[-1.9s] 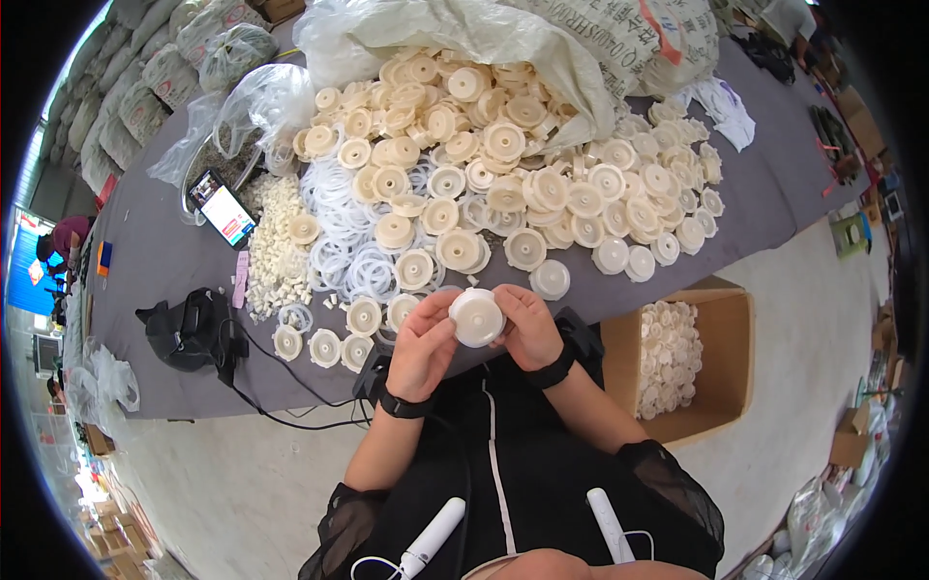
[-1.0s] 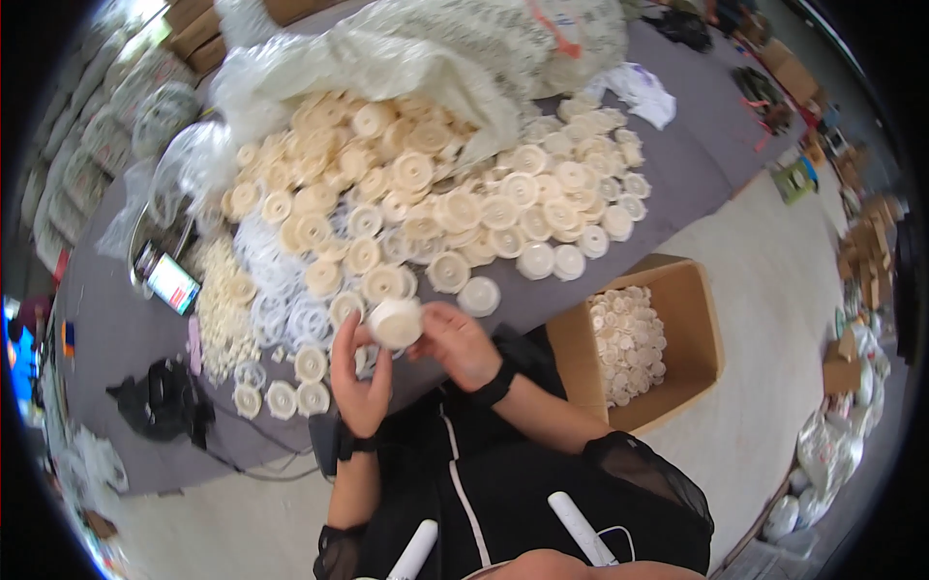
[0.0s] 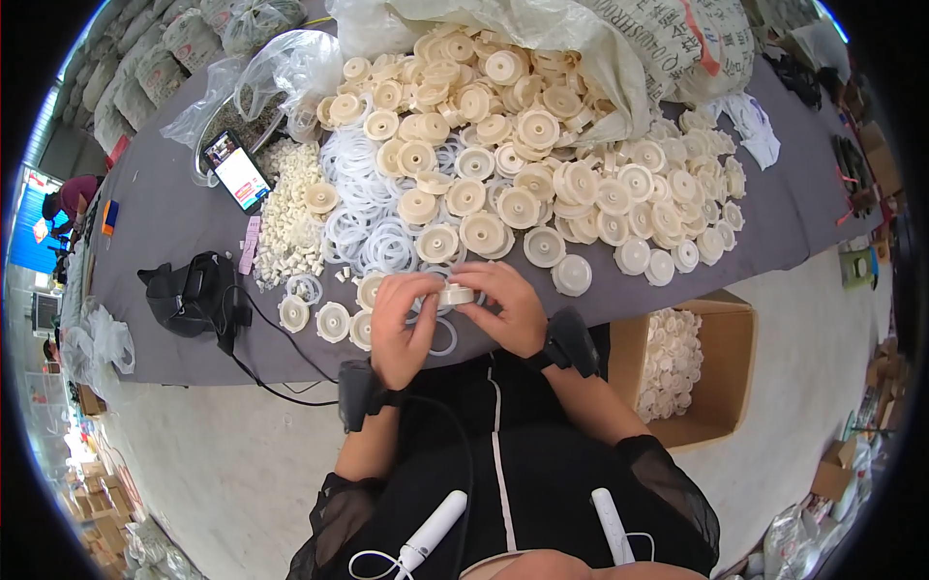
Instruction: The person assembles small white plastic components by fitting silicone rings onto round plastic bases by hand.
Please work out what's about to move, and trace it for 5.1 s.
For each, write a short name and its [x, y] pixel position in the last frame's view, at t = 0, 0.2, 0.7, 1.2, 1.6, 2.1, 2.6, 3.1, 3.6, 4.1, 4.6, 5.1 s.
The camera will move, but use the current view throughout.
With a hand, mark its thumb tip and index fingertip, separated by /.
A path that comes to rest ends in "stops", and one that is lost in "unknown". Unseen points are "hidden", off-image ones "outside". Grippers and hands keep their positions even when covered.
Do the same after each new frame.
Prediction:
round white plastic base: [456, 296] [506, 260] [511, 258] [492, 270] [501, 257] [470, 255] [464, 262] [461, 285] [471, 328] [488, 292] [518, 287] [515, 277]
translucent silicone ring: hidden hidden hidden [470, 286] [444, 273] [414, 274] [463, 289] [459, 289] [471, 328] [487, 292] [519, 287] [515, 279]
left hand: [441, 301]/[440, 287] [471, 317]/[467, 301] [478, 321]/[477, 312] [453, 295]/[460, 284] [440, 278]/[443, 268] [396, 274]/[396, 264] [438, 283]/[439, 278] [435, 285]/[432, 285] [448, 294]/[442, 275] [463, 309]/[440, 260] [360, 331]/[350, 316] [353, 334]/[348, 328]
right hand: [472, 301]/[466, 266] [512, 275]/[513, 253] [530, 265]/[526, 255] [510, 275]/[506, 267] [509, 273]/[505, 265] [480, 270]/[468, 261] [482, 277]/[473, 269] [483, 293]/[473, 290] [490, 291]/[476, 307] [515, 292]/[501, 278] [536, 302]/[540, 271] [516, 305]/[507, 295]

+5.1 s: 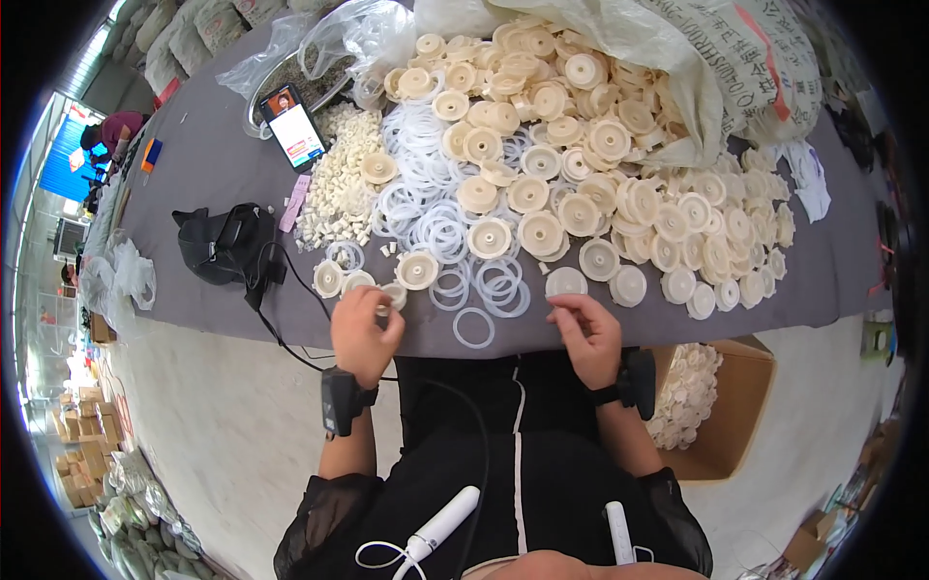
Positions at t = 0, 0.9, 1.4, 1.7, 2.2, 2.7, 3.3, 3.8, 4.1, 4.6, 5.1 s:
round white plastic base: [390, 297] [558, 282] [562, 283] [557, 280] [522, 296] [522, 291] [531, 299] [528, 307] [521, 318] [520, 328] [516, 324]
translucent silicone ring: hidden hidden [494, 279] [501, 280] [514, 301] [521, 290] [532, 301] [528, 310] [522, 319] [520, 329] [515, 325]
left hand: [391, 311]/[387, 304] [496, 307]/[494, 297] [496, 292]/[489, 285] [476, 280]/[477, 272] [490, 292]/[487, 291] [510, 327]/[518, 314] [520, 314]/[513, 290] [518, 325]/[509, 307] [507, 327]/[503, 308] [498, 312]/[505, 317] [487, 300]/[510, 315]
right hand: [562, 312]/[555, 301] [578, 290]/[573, 272] [578, 292]/[575, 277] [572, 288]/[571, 277] [547, 307]/[539, 300] [542, 305]/[536, 300] [547, 312]/[543, 296] [542, 319]/[538, 295] [541, 330]/[536, 315] [546, 335]/[537, 320] [549, 313]/[530, 313]

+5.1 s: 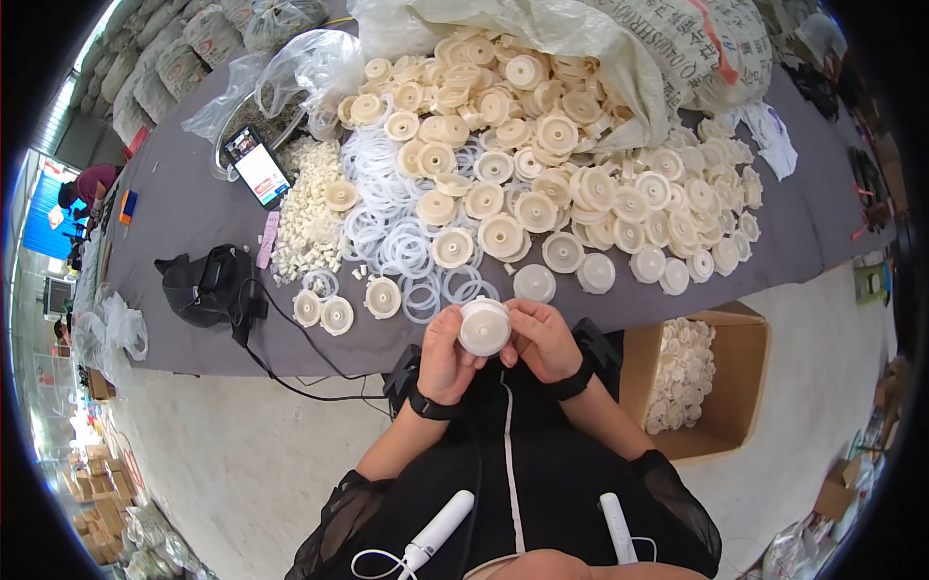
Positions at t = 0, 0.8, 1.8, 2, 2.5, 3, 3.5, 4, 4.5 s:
round white plastic base: [483, 326] [483, 330] [513, 297] [516, 294] [519, 294] stops
round white plastic base: [382, 297] [382, 297] [363, 285] [439, 296] [507, 299] [498, 299] [491, 315] stops
translucent silicone ring: [483, 328] [483, 331] [513, 297] [516, 294] hidden hidden hidden hidden hidden
translucent silicone ring: hidden hidden hidden hidden [440, 302] [493, 317] [486, 326] [495, 318] [489, 317]
left hand: [453, 307]/[478, 318] [451, 299]/[485, 315] [373, 309]/[366, 299] [423, 313]/[422, 299] [455, 303]/[454, 290] [469, 317]/[469, 314] [465, 315]/[458, 316] [472, 331]/[462, 300] [472, 332]/[458, 299]
right hand: [515, 311]/[497, 314] [508, 314]/[496, 324] [528, 312]/[534, 284] [525, 304]/[536, 273] [522, 299]/[521, 288] [520, 304]/[513, 292] [504, 326]/[496, 306] stops

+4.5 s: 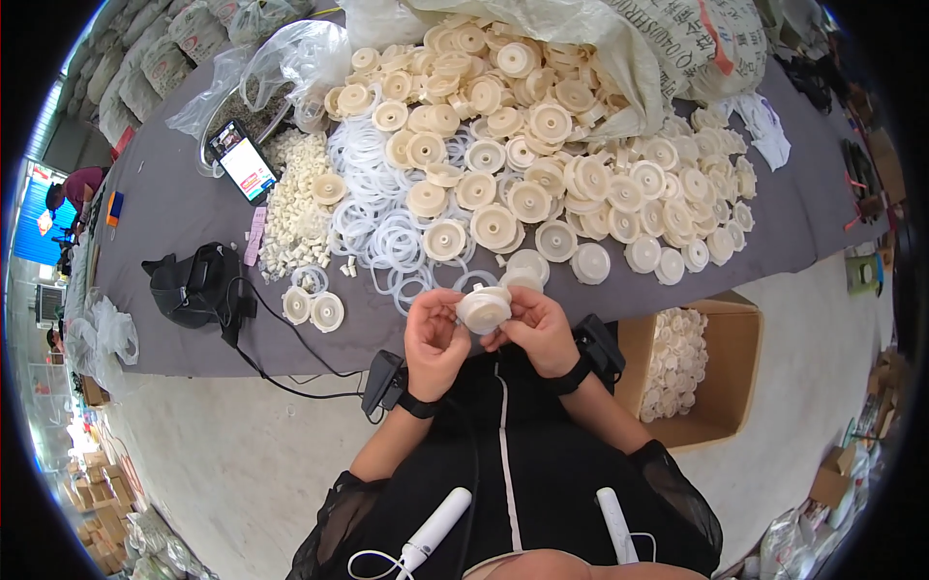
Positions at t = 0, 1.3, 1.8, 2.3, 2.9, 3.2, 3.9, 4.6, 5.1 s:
round white plastic base: [483, 307] [478, 337] [716, 352] hidden hidden hidden hidden hidden hidden
round white plastic base: [327, 310] [327, 310] hidden hidden hidden hidden [355, 295] [464, 316] [461, 309]
translucent silicone ring: [483, 310] [461, 338] [714, 352] hidden hidden hidden hidden hidden hidden
translucent silicone ring: [309, 280] [309, 280] [309, 280] [309, 280] [309, 280] [309, 280] [309, 280] [306, 285] [448, 322]
left hand: [467, 326]/[452, 293] [423, 297]/[431, 289] [344, 280]/[351, 270] [325, 282]/[330, 272] [351, 255]/[355, 243] [303, 256]/[308, 244] [350, 317]/[345, 307] [317, 285]/[315, 277] [442, 309]/[437, 309]
right hand: [501, 321]/[489, 298] [488, 350]/[474, 323] [715, 364]/[720, 365] [626, 350]/[641, 349] [598, 389]/[598, 393] [593, 406]/[597, 403] [594, 327]/[579, 337] [485, 314]/[476, 308] [487, 309]/[477, 304]

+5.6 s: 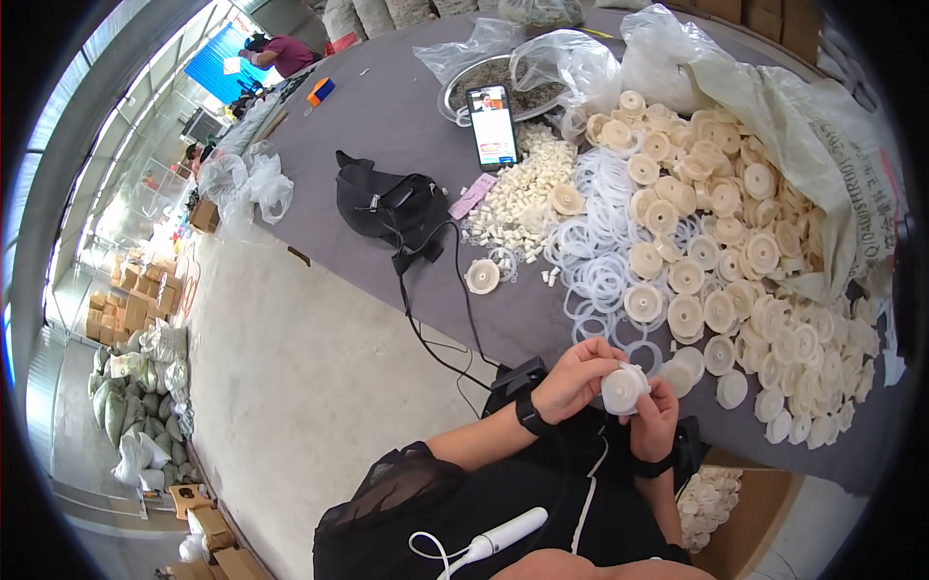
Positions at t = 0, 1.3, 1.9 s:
round white plastic base: [624, 389] [624, 380] [652, 368]
translucent silicone ring: [623, 390] [624, 381] [653, 367]
left hand: [613, 363]/[608, 362] [602, 386]/[619, 344] [545, 308]/[544, 289]
right hand: [643, 393]/[639, 389] [645, 382]/[632, 371] [659, 393]/[667, 367]

